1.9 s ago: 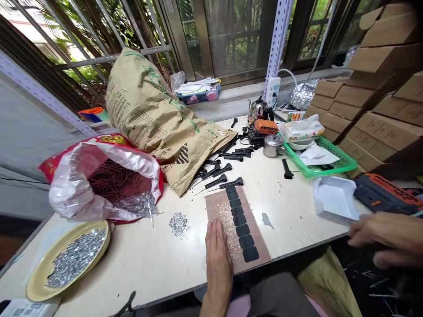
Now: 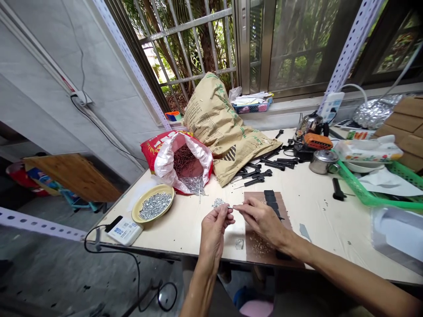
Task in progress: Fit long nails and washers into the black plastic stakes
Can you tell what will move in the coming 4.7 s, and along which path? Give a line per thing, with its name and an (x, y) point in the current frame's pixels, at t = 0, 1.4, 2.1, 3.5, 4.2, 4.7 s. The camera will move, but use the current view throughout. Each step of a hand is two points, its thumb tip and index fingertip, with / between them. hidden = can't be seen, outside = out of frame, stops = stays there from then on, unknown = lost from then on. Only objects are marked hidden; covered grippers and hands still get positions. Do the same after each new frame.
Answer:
black plastic stake with nail: (250, 210) (271, 221) (278, 222) (294, 210) hidden hidden
left hand: (229, 207)/(230, 209) (241, 216)/(240, 216) (239, 210)/(246, 214) (260, 227)/(259, 211) (258, 229)/(258, 213) (207, 214)/(209, 210)
right hand: (243, 212)/(233, 209) (252, 219)/(248, 220) (257, 216)/(254, 218) (281, 216)/(281, 223) unknown

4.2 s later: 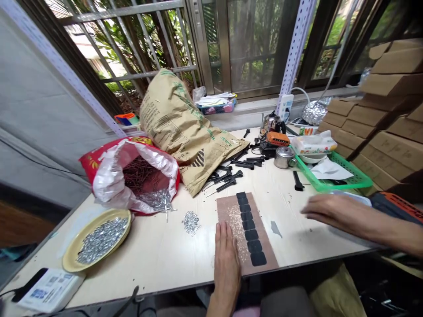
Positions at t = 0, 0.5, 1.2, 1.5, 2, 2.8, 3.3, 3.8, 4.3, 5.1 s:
black plastic stake with nail: (227, 185) (222, 187) (212, 211) (214, 221) (235, 226) (251, 222) (254, 222) (256, 226) (258, 223) (271, 217)
left hand: (233, 242)/(231, 224) (174, 239)/(177, 232) (178, 226)/(182, 227) (184, 230)/(188, 229) (195, 236)/(195, 236) (211, 233)/(211, 235) (220, 230)/(220, 239) (222, 231)/(222, 240) (222, 230)/(224, 236) (232, 244)/(229, 224)

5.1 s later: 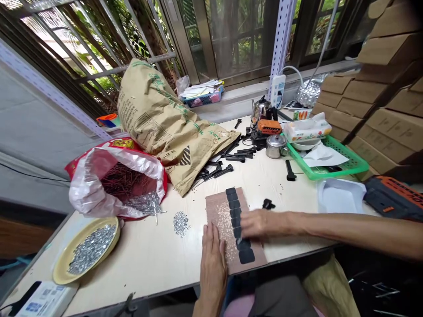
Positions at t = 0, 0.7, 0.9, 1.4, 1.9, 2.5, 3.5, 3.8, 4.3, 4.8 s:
black plastic stake with nail: (258, 214) (294, 215) hidden hidden hidden hidden hidden hidden hidden hidden
black plastic stake with nail: (223, 171) (223, 171) (223, 171) (223, 171) (222, 175) (224, 176) (204, 228) (210, 229) (219, 230) (226, 228)
left hand: (220, 244)/(216, 224) (220, 243)/(216, 224) (219, 243)/(215, 224) (213, 249)/(211, 228) (168, 239)/(172, 234) (167, 236)/(172, 235) (163, 249)/(168, 245) (168, 248)/(170, 247) (176, 247)/(179, 242) (185, 245)/(187, 240)
right hand: (241, 215)/(238, 217) (268, 223)/(267, 226) (311, 240)/(313, 245) (221, 186)/(225, 187) (211, 182)/(213, 182) (220, 183)/(217, 183) (184, 243)/(174, 243) (187, 245)/(175, 244) (192, 245)/(187, 244) (197, 243)/(197, 244)

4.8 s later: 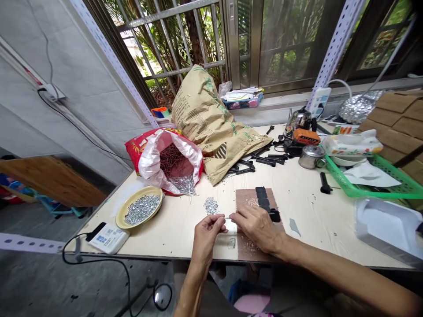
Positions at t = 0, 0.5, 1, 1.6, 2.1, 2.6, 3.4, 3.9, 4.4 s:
black plastic stake with nail: (259, 216) (254, 221) (265, 222) (269, 222) (269, 225) (270, 225) (293, 196) (293, 189) hidden
left hand: (224, 218)/(224, 216) (227, 219)/(226, 219) (234, 221)/(232, 222) (238, 223)/(236, 225) (239, 223)/(237, 226) (239, 223)/(237, 225) (244, 221)/(241, 211) (252, 224)/(252, 208) (252, 224)/(253, 208)
right hand: (236, 219)/(234, 221) (235, 221)/(234, 225) (242, 222)/(240, 223) (244, 226)/(245, 227) (246, 227)/(244, 228) (247, 225)/(245, 227) (272, 195)/(270, 197) (275, 208)/(273, 211) unknown

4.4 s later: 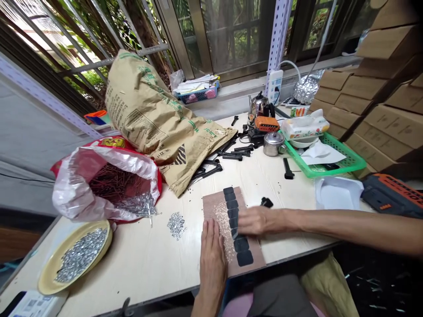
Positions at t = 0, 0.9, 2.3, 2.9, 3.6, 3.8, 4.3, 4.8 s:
black plastic stake with nail: (212, 171) (212, 171) (211, 180) (203, 230) (229, 231) (230, 225) (233, 226) (231, 231)
left hand: (220, 238)/(218, 219) (215, 242)/(216, 221) (159, 234)/(163, 235) (163, 253)/(168, 248) (184, 249)/(187, 248) (186, 250)/(189, 249) (194, 245)/(194, 244) (196, 243)/(197, 241)

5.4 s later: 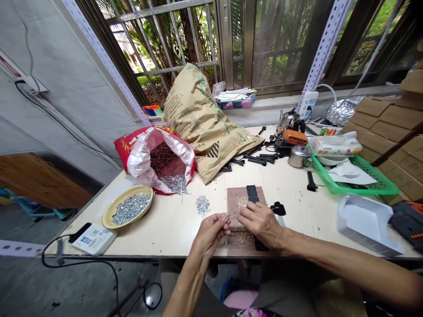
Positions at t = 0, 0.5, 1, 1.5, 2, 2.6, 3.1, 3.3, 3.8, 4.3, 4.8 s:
black plastic stake with nail: (264, 212) (256, 218) (269, 217) (269, 217) (272, 218) (268, 222) (274, 224) (275, 220) (275, 225) (275, 221) (277, 222)
left hand: (232, 216)/(230, 220) (233, 214)/(232, 218) (236, 218)/(232, 223) (236, 217)/(235, 220) (238, 217)/(237, 220) (240, 217)/(238, 224) (239, 217)/(239, 228) (239, 213)/(236, 226) stops
right hand: (241, 216)/(240, 222) (241, 218)/(241, 222) (245, 219)/(243, 221) (244, 219)/(242, 220) (246, 219)/(243, 219) (248, 221)/(248, 224) (249, 221)/(249, 225) (250, 219)/(251, 223) (249, 219)/(246, 220) (250, 218)/(248, 219) (252, 220)/(251, 223)

